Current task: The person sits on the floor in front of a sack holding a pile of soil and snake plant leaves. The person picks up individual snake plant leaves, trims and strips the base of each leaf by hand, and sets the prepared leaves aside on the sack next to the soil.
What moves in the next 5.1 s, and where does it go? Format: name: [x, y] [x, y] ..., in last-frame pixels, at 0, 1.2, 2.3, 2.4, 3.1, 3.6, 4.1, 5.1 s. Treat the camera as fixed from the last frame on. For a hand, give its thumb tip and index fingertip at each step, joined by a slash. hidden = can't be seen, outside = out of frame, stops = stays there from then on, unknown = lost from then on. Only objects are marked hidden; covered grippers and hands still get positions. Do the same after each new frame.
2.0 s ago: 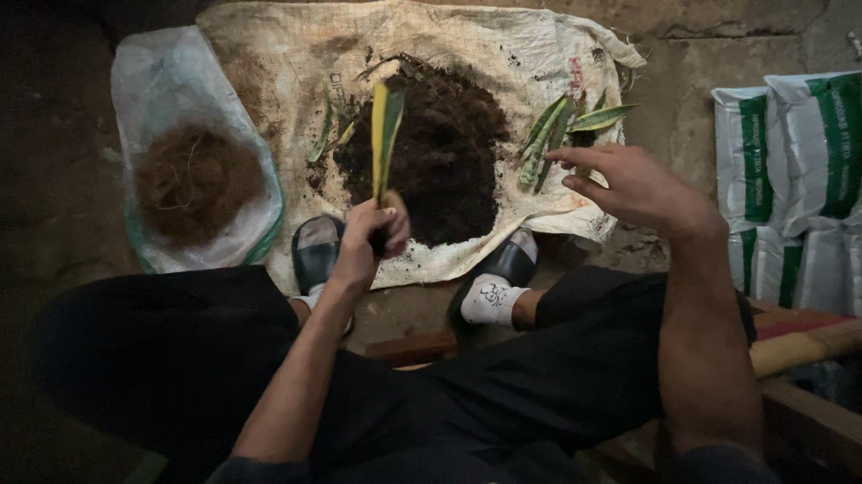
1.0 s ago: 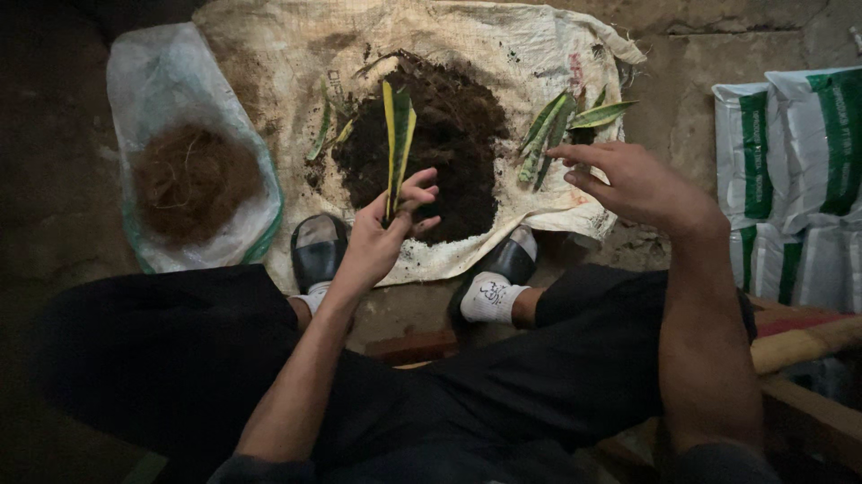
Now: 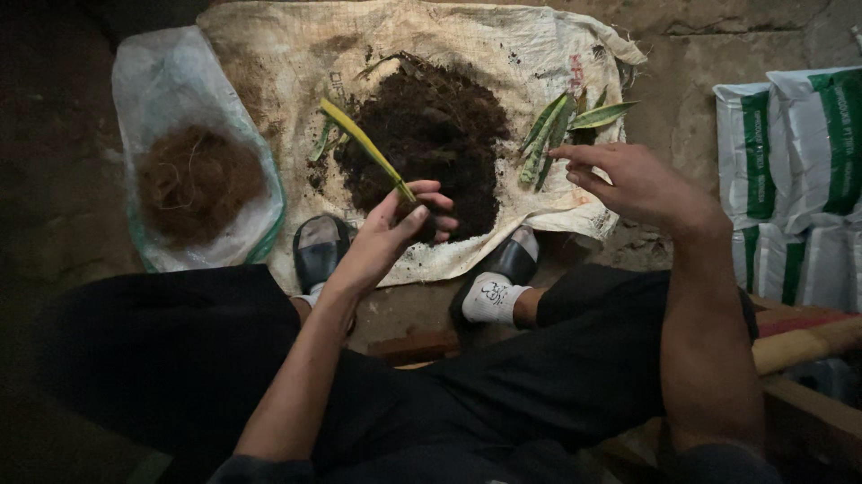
yellow-edged snake plant cutting: [379, 161] [380, 152] [402, 156] [402, 156] [396, 156] [399, 154] [393, 156] [408, 164]
left hand: [419, 210]/[427, 196] [426, 216]/[422, 178] [405, 199]/[432, 188] [414, 201]/[433, 190] [418, 205]/[422, 192] [428, 212]/[420, 194] [397, 187]/[404, 212] [411, 197]/[429, 186]

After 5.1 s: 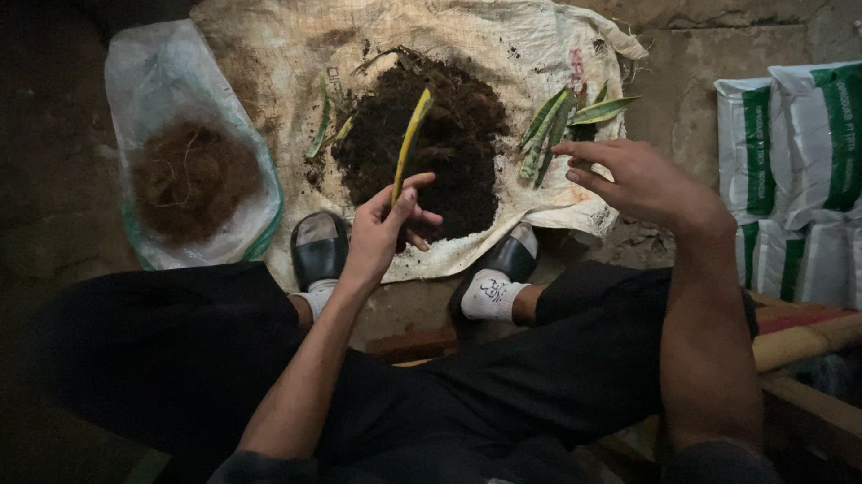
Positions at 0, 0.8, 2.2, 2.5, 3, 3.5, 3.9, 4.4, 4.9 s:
yellow-edged snake plant cutting: [405, 159] [409, 169] [371, 153] [381, 149] [391, 142] [400, 141] [378, 148] [385, 140] [390, 144]
left hand: [409, 192]/[427, 181] [404, 192]/[390, 230] [392, 201]/[393, 192] [399, 193]/[400, 185] [405, 175]/[408, 169] [405, 177]/[423, 170] [400, 177]/[409, 173] [412, 183]/[411, 181] [400, 181]/[409, 204]
right hand: [568, 175]/[555, 148] [538, 174]/[527, 162] [461, 191]/[458, 168] [469, 168]/[476, 151] [472, 162]/[472, 152] [437, 199]/[438, 182] [421, 221]/[419, 206] [451, 248]/[428, 222] [544, 201]/[524, 171]

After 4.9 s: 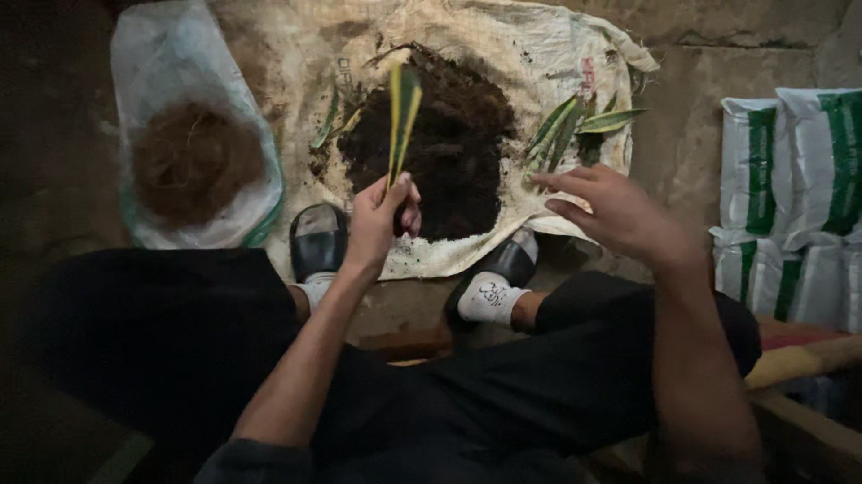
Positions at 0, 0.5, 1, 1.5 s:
yellow-edged snake plant cutting: [400, 140] [382, 144] stops
left hand: [407, 177]/[414, 201] [392, 171]/[395, 207] [404, 182]/[407, 204] [417, 185]/[431, 200]

